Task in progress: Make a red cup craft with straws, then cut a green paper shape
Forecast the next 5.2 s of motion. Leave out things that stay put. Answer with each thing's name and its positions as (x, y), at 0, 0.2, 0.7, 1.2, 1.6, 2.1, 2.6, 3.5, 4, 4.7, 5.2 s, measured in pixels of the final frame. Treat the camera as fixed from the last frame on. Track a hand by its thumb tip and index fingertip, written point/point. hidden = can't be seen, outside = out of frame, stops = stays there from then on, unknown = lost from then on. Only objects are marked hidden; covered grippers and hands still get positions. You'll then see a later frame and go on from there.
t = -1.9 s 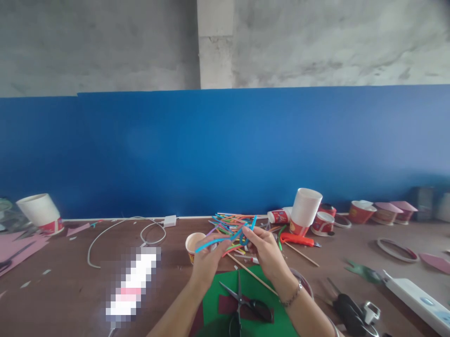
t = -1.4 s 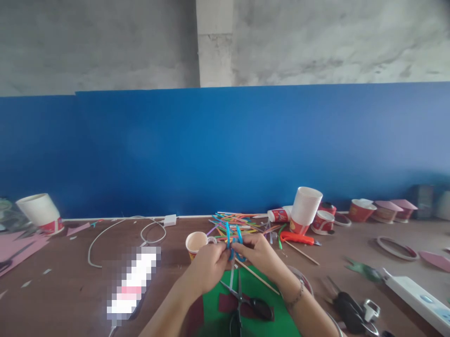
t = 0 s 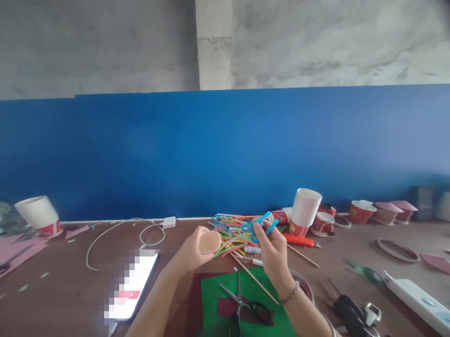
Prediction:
small red paper cup: (210, 243) (226, 253) (226, 256) (227, 256) (227, 255) (228, 260) (230, 265) (226, 259) (225, 258) (228, 262) (229, 262)
bent blue straw: (262, 225) (250, 235) (236, 243) (237, 242) (236, 242) (233, 247) (232, 249) (232, 245) (225, 254) (229, 254) hidden
left hand: (214, 254)/(211, 234) (233, 265)/(232, 235) (237, 270)/(233, 238) (236, 269)/(233, 238) (236, 271)/(233, 239) (234, 274)/(233, 246) (236, 290)/(232, 246) (235, 269)/(231, 251) (237, 271)/(236, 248) (241, 280)/(239, 253) (237, 280)/(240, 252)
right hand: (255, 224)/(254, 228) (245, 238)/(241, 241) (235, 246)/(228, 247) (235, 245)/(230, 248) (234, 245)/(230, 247) (230, 248)/(226, 249) (230, 248)/(227, 252) (231, 248)/(228, 252) (229, 255)/(220, 250) (233, 256)/(232, 259) (237, 258)/(234, 264)

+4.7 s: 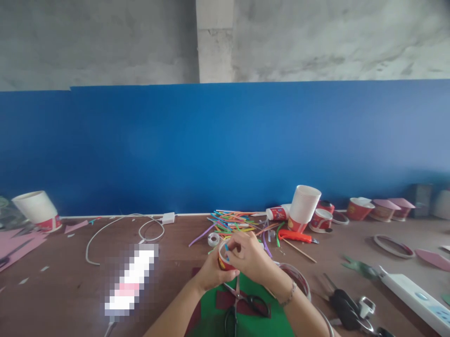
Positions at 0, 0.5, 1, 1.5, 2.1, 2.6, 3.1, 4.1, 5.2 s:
bent blue straw: (227, 249) hidden hidden hidden (235, 256) (236, 252) (237, 249) hidden (236, 252)
left hand: (239, 275)/(237, 248) (235, 274)/(238, 247) (236, 278)/(239, 253) (235, 277)/(238, 249) (239, 276)/(239, 249) (238, 275)/(237, 245) (233, 268)/(233, 242) (238, 273)/(234, 242) unknown
right hand: (231, 252)/(230, 255) (235, 253)/(232, 259) (235, 255)/(232, 262) (233, 255)/(231, 263) (229, 251)/(230, 262) (231, 251)/(229, 262) (235, 251)/(229, 248) (233, 253)/(230, 264) (233, 253)/(227, 257)

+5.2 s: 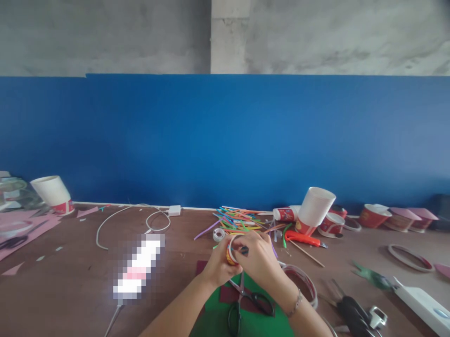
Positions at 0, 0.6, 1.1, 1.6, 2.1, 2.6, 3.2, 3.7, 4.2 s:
small red paper cup: hidden (234, 252) (230, 235) (224, 238) (224, 241) (226, 242) (228, 244) (233, 249) (233, 250)
bent blue straw: (243, 250) (236, 241) (229, 235) (224, 235) (223, 247) (240, 271) (237, 252) stops
right hand: (240, 250)/(233, 253) (243, 250)/(239, 259) (229, 246)/(238, 262) (232, 262)/(240, 273) (239, 291)/(242, 299) (236, 247)/(234, 246) (237, 239)/(230, 237) (247, 227)/(239, 225) (236, 236)/(235, 249)

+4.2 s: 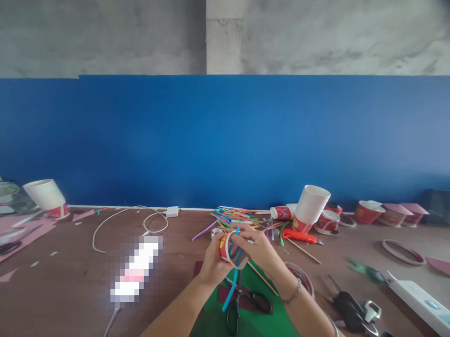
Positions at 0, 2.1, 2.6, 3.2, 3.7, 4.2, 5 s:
small red paper cup: (231, 249) (227, 241) (224, 239) (235, 251) (236, 254) (235, 261) (236, 247)
bent blue straw: (236, 251) (227, 239) (228, 236) (235, 241) (241, 244) (231, 252) (236, 241)
left hand: (238, 258)/(229, 235) (241, 249)/(234, 234) (236, 251)/(233, 232) (246, 270)/(248, 257) (248, 276)/(250, 261) (247, 278)/(246, 265) (245, 267)/(246, 250)
right hand: (233, 235)/(232, 248) (238, 227)/(237, 233) (256, 217)/(254, 217) (241, 238)/(233, 239) (241, 250)/(233, 248) (236, 252)/(227, 246) (252, 226)/(249, 222)

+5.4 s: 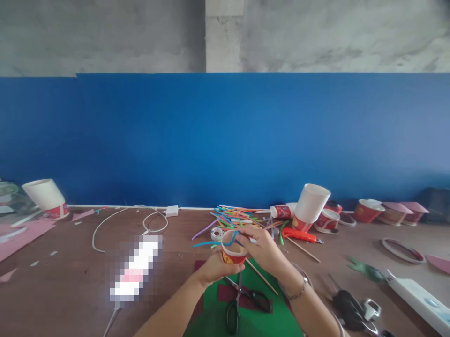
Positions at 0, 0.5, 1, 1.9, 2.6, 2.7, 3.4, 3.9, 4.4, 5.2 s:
small red paper cup: (234, 249) (235, 251) (235, 248) (236, 252) (237, 254) (237, 253) (239, 252) (239, 248) (244, 247) (238, 236)
bent blue straw: (233, 239) (237, 243) (235, 240) (234, 248) (238, 246) (240, 245) (240, 244) (241, 237) (244, 233) (237, 215)
left hand: (245, 269)/(247, 253) (247, 273)/(248, 256) (245, 268)/(246, 249) (247, 275)/(250, 254) (248, 276)/(249, 252) (248, 274)/(249, 251) (249, 274)/(250, 249) (243, 268)/(248, 248) (230, 239)/(234, 227) (217, 224)/(216, 216)
right hand: (238, 236)/(229, 237) (242, 247)/(232, 247) (245, 239)/(232, 235) (241, 254)/(234, 259) (240, 252)/(231, 249) (242, 246)/(235, 248) (242, 239)/(239, 239) (243, 269)/(227, 248) (244, 258)/(232, 237) (250, 220)/(246, 211)

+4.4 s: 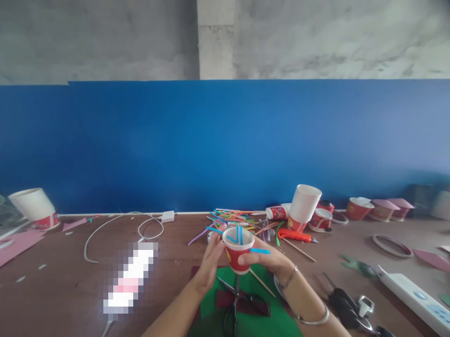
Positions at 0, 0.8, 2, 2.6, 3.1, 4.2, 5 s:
small red paper cup: (239, 250) (234, 239) (235, 249) (234, 263) (230, 278) (231, 247) hidden
bent blue straw: (239, 236) (232, 218) (229, 224) (232, 252) (231, 256) (234, 237) (243, 254)
left hand: (226, 242)/(230, 230) (212, 228)/(212, 220) (211, 228)/(213, 233) (232, 248)/(223, 251) (229, 254)/(225, 258) (239, 261)/(232, 227) unknown
right hand: (240, 261)/(227, 240) (245, 222)/(241, 214) (253, 220)/(249, 219) (236, 240)/(240, 252) (238, 253)/(239, 262) (236, 235)/(239, 239) (239, 233)/(235, 228)

